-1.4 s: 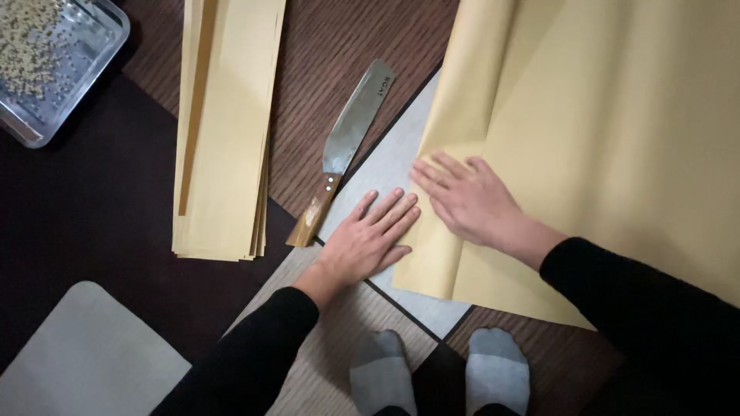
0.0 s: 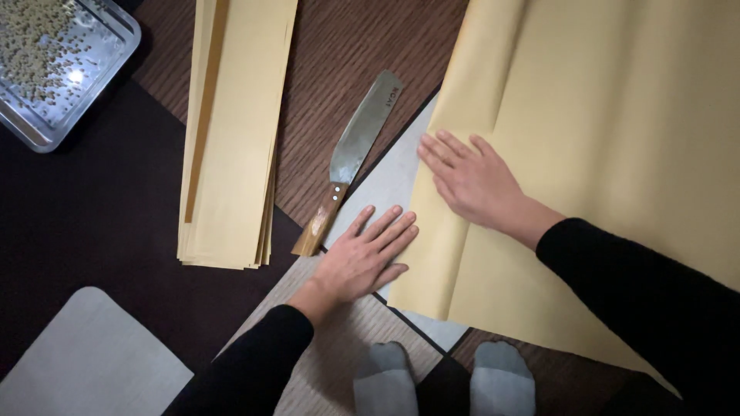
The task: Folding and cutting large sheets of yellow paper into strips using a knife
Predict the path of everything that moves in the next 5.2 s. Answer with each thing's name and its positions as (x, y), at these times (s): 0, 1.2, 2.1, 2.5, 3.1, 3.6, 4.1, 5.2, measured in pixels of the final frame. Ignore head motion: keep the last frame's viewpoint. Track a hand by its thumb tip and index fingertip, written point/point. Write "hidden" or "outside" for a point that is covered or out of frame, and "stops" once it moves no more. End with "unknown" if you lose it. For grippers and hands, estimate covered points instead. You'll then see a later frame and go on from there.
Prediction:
left hand: (409, 268)/(418, 224) (409, 253)/(419, 211) (428, 184)/(432, 160) (431, 140)/(436, 98) (434, 143)/(440, 98) (438, 143)/(445, 99) (441, 140)/(450, 96) (435, 138)/(441, 93)
right hand: (437, 177)/(419, 148) (438, 159)/(425, 128) (444, 83)/(439, 53) (446, 76)/(435, 45) (460, 22)/outside (441, 39)/outside (448, 11)/outside outside

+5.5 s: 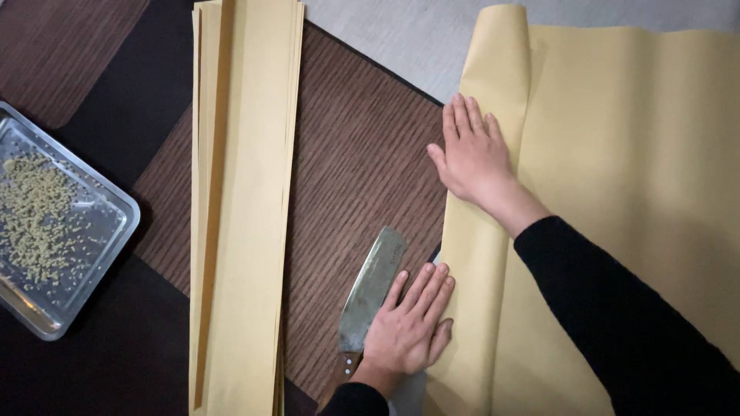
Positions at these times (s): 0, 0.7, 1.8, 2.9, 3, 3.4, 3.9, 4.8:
left hand: (449, 322)/(449, 275) (447, 321)/(446, 276) (448, 321)/(447, 276) (449, 324)/(450, 279) (447, 324)/(447, 280) (446, 323)/(446, 284) outside outside/(420, 414)
right hand: (432, 144)/(451, 105) (441, 94)/(458, 59) (447, 69)/(461, 32) (423, 213)/(439, 172) (417, 235)/(431, 194) (416, 295)/(418, 255) (420, 309)/(424, 262) (439, 366)/(436, 316)

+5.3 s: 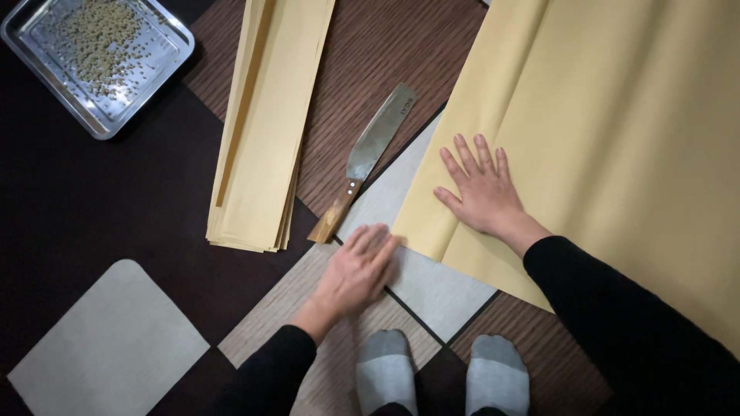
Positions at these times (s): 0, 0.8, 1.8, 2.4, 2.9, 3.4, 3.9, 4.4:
wooden-handled knife: (363, 161) (352, 210) (382, 317) (374, 306) (369, 303) stops
left hand: (393, 262)/(397, 235) (350, 252)/(333, 234) (358, 346)/(356, 313) (363, 341)/(349, 311) (358, 341)/(345, 312) (359, 341)/(346, 313) (360, 340)/(347, 311) (361, 337)/(348, 307)
right hand: (437, 189)/(445, 153) (435, 200)/(444, 164) (433, 208)/(443, 167) stops

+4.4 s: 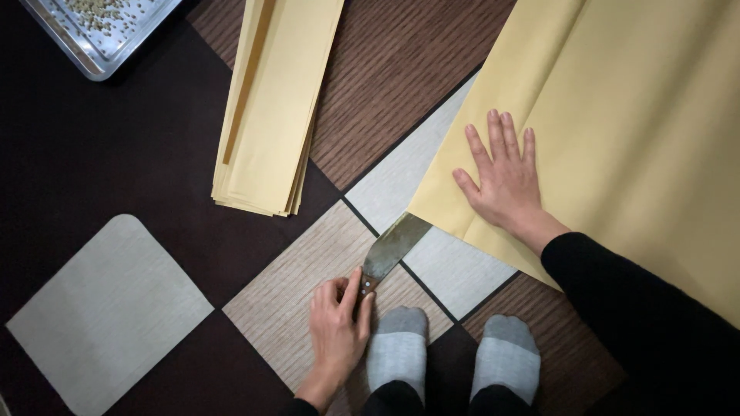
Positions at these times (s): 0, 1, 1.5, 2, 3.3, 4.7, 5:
wooden-handled knife: (380, 259) (385, 247) (388, 240) (391, 229) (394, 225) (407, 194) (405, 192)
left hand: (370, 296)/(358, 267) (377, 284)/(363, 255) (379, 276)/(365, 249) (384, 263)/(369, 236) (385, 259)/(373, 234) (398, 230)/(387, 204) (416, 234)/(413, 197)
right hand: (458, 172)/(473, 126) (460, 172)/(478, 123) (462, 172)/(482, 123) (462, 172)/(484, 123) (462, 185)/(487, 134) stops

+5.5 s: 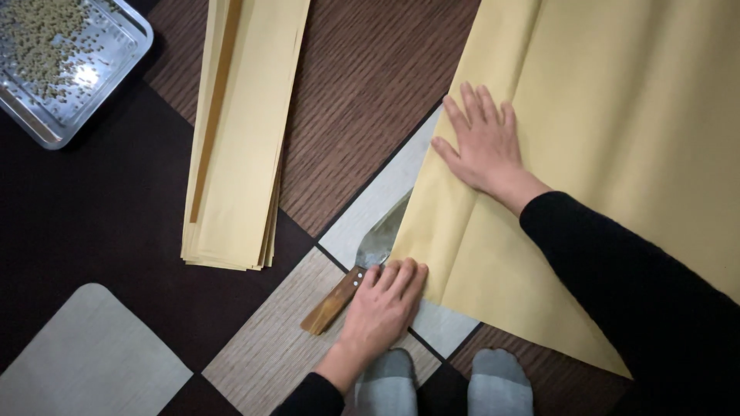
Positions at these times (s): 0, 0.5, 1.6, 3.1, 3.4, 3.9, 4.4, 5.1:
wooden-handled knife: (371, 248) (370, 248) (374, 242) (388, 197) (392, 185) (396, 171) (400, 155) (401, 150)
left hand: (417, 294)/(419, 261) (367, 280)/(339, 250) (368, 279)/(353, 257) (381, 231)/(365, 207) (383, 221)/(368, 200) (390, 204)/(376, 186) (401, 196)/(393, 164) (436, 216)/(434, 185)
right hand: (438, 139)/(452, 97) (440, 135)/(454, 90) (448, 130)/(461, 86) (450, 123)/(473, 75) (451, 121)/(475, 73) (449, 121)/(474, 72) (451, 118)/(474, 72) (483, 23)/outside

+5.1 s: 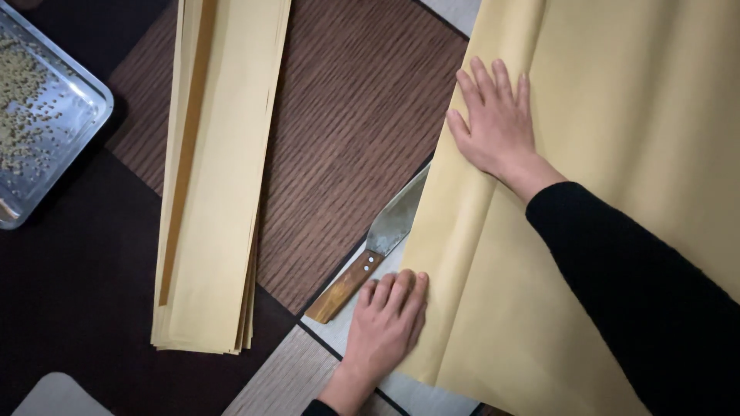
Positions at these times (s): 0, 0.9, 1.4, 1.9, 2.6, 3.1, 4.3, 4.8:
wooden-handled knife: (384, 233) (384, 239) (386, 229) (391, 216) (396, 197) (403, 179) (412, 146) (422, 139)
left hand: (424, 301)/(420, 268) (380, 273)/(363, 249) (381, 264)/(364, 240) (385, 252)/(367, 228) (390, 229)/(372, 205) (395, 212)/(378, 189) (409, 182)/(393, 158) (418, 177)/(402, 152)
right hand: (454, 113)/(465, 71) (453, 108)/(468, 66) (455, 104)/(468, 63) (459, 101)/(470, 60) (463, 99)/(479, 56) (465, 98)/(485, 53) (467, 95)/(491, 48) (467, 95)/(494, 44)

